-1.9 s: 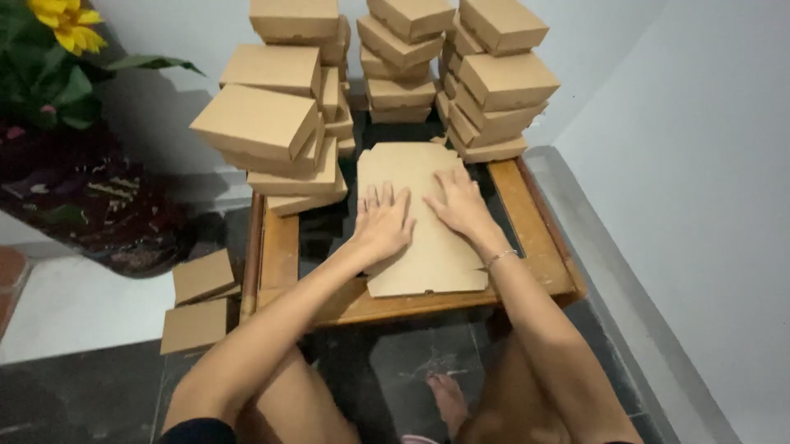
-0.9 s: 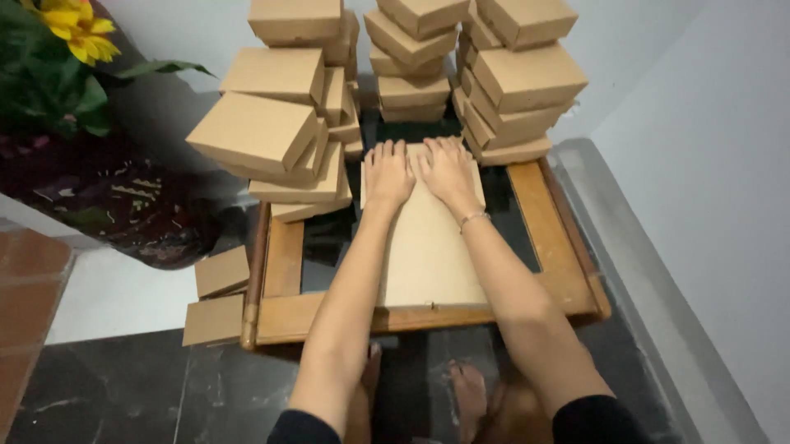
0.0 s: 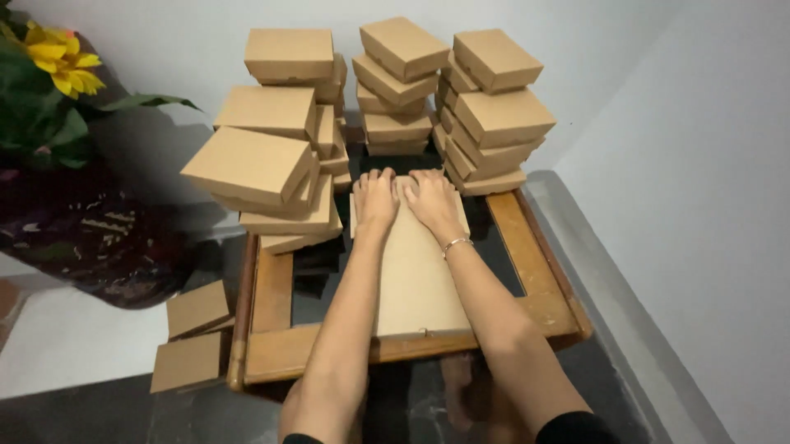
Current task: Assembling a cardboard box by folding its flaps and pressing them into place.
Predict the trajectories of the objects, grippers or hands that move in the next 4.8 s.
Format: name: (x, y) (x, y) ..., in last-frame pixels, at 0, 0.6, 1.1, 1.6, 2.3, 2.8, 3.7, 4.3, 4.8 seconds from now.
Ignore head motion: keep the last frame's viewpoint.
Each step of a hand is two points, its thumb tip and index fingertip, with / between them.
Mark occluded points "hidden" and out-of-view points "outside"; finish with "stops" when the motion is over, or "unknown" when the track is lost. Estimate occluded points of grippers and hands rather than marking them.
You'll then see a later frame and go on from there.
left hand: (393, 181)/(393, 179) (396, 186)/(394, 181) (394, 192)/(392, 178) (391, 187)/(398, 178) (382, 195)/(394, 192) (384, 194)/(391, 192) (395, 199)/(396, 202) (414, 214)/(395, 211) (416, 207)/(399, 207)
right hand: (406, 185)/(408, 175) (406, 191)/(405, 181) (402, 195)/(401, 175) (417, 203)/(417, 179) (416, 201)/(414, 193) (412, 203)/(406, 189) (417, 205)/(410, 200) (413, 211)/(400, 195) unknown

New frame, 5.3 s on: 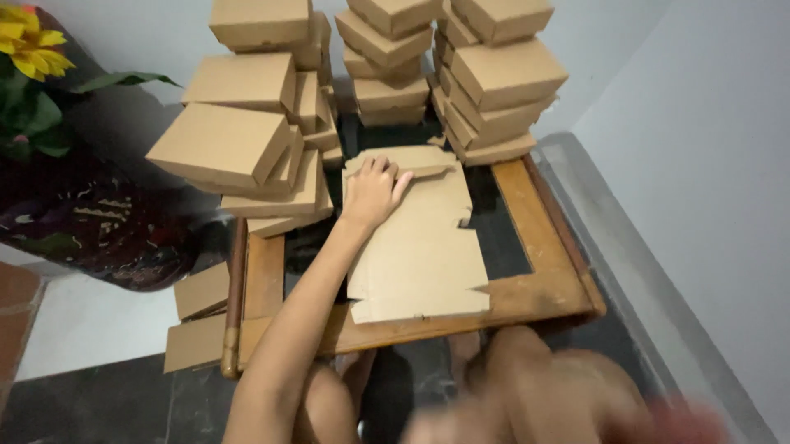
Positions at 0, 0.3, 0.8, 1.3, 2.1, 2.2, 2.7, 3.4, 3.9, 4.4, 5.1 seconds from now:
left hand: (413, 175)/(395, 173) (409, 176)/(398, 172) (403, 178)/(400, 170) (398, 198)/(395, 172) (434, 241)/(422, 204) (438, 243)/(425, 211) (440, 238)/(432, 204) (439, 238)/(429, 209) (434, 237)/(427, 212) (437, 235)/(430, 199) (433, 236)/(426, 203)
right hand: (525, 317)/(495, 351) (408, 157)/(396, 146) (408, 187)/(415, 164) (412, 183)/(422, 160) (381, 172)/(399, 186) (374, 173)/(393, 187) (402, 167)/(418, 178) (392, 169)/(413, 182) (371, 174)/(385, 187) (417, 166)/(435, 184) (403, 171)/(421, 186)

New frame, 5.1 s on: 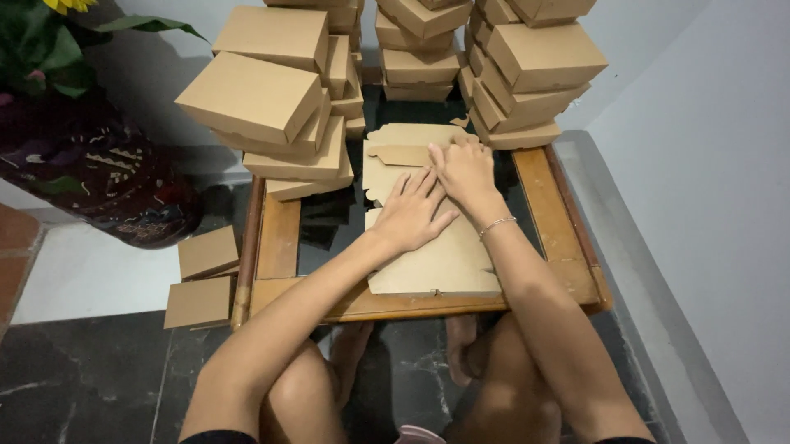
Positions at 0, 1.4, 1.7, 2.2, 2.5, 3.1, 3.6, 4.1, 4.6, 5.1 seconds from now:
left hand: (456, 213)/(450, 179) (443, 206)/(445, 192) (442, 204)/(442, 189) (449, 216)/(443, 189) (485, 249)/(461, 207) (481, 242)/(455, 201) (474, 224)/(449, 187) (469, 219)/(448, 186) (459, 219)/(442, 190) (458, 223)/(441, 195)
right hand: (428, 144)/(444, 162) (441, 164)/(450, 149) (459, 150)/(454, 150) (471, 135)/(469, 139) (472, 125)/(473, 126) (424, 141)/(435, 131) (435, 135)/(431, 135) (421, 179)/(431, 168) (412, 199)/(426, 182) (407, 215)/(417, 182)

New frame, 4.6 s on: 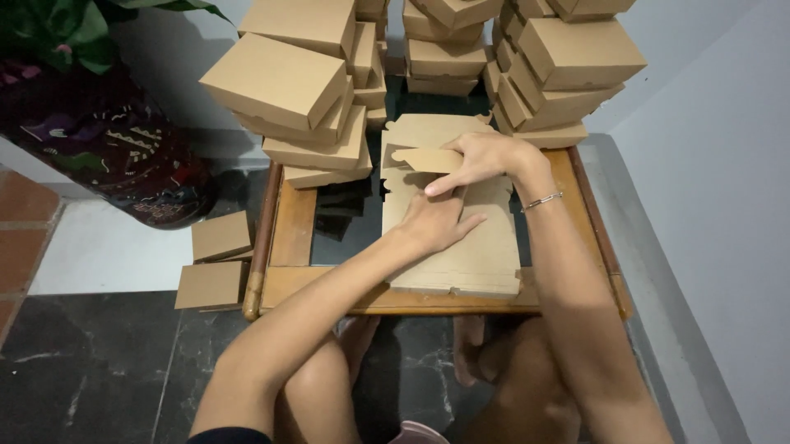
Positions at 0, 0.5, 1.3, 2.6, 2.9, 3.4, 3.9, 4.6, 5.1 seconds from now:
left hand: (477, 217)/(461, 187) (476, 221)/(459, 192) (467, 231)/(453, 198) (461, 218)/(444, 168) (465, 198)/(451, 167) (463, 196)/(452, 167) (462, 204)/(451, 169) (459, 232)/(450, 187) (475, 259)/(472, 219)
right hand: (432, 193)/(447, 177) (427, 210)/(437, 177) (429, 229)/(429, 162) (490, 241)/(476, 163) (506, 223)/(486, 164) (491, 239)/(486, 188) (471, 204)/(479, 170) (456, 184)/(456, 160) (416, 177)/(410, 166)

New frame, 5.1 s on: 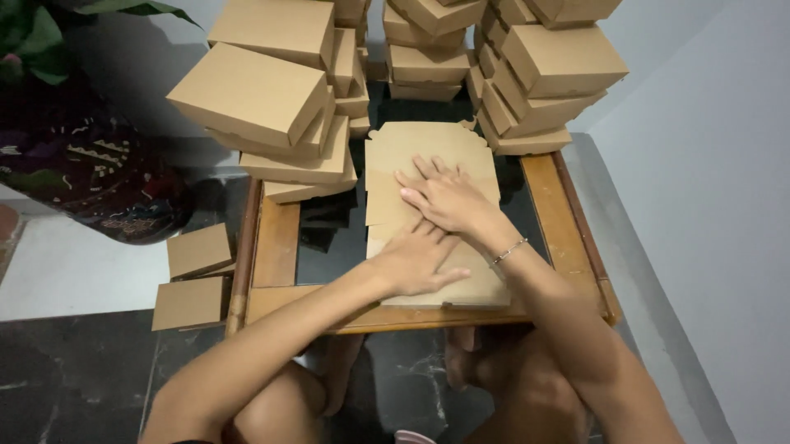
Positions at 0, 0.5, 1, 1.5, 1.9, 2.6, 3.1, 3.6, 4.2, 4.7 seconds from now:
left hand: (468, 274)/(462, 231) (494, 277)/(493, 227) (486, 334)/(508, 251) (499, 317)/(507, 257) (497, 314)/(511, 252) (500, 317)/(506, 257) (495, 316)/(494, 265) (514, 327)/(505, 261) (485, 328)/(482, 236) (452, 237)/(425, 190)
right hand: (404, 190)/(397, 178) (456, 181)/(460, 193) (447, 190)/(451, 193) (422, 185)/(417, 186) (447, 190)/(464, 192) (423, 190)/(437, 185) (408, 197)/(441, 192) (382, 207)/(408, 195) (429, 184)/(428, 184) (450, 177)/(444, 180)

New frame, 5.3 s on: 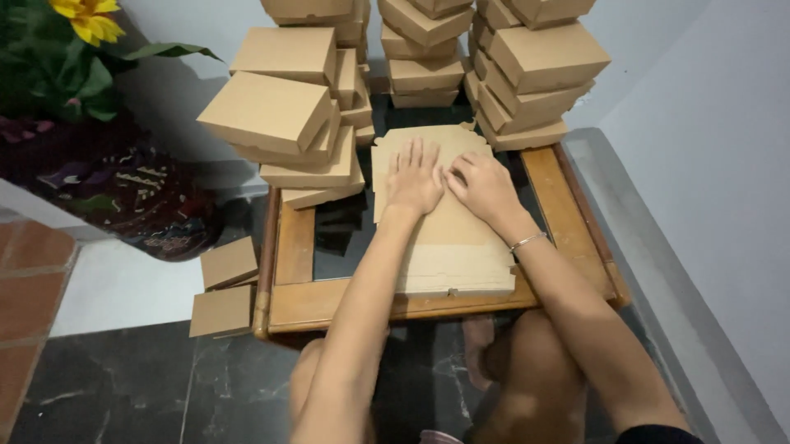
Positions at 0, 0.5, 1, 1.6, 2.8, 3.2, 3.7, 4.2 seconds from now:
flat brown cardboard box blank: (444, 213) (445, 212) (441, 205) (440, 199) (438, 201) (437, 196) (434, 180) (434, 168)
left hand: (439, 165)/(434, 145) (436, 157)/(423, 137) (438, 153)/(433, 143) (448, 211)/(428, 157) (413, 168)/(418, 155) (411, 148)/(405, 141) (401, 128)/(382, 121) (427, 149)/(417, 128)
right hand: (447, 173)/(455, 175) (444, 162)/(458, 173) (436, 140)/(455, 163) (440, 138)/(451, 148) (440, 124)/(441, 149) (477, 86)/(449, 130) (524, 86)/(464, 106) (463, 137)/(470, 116)

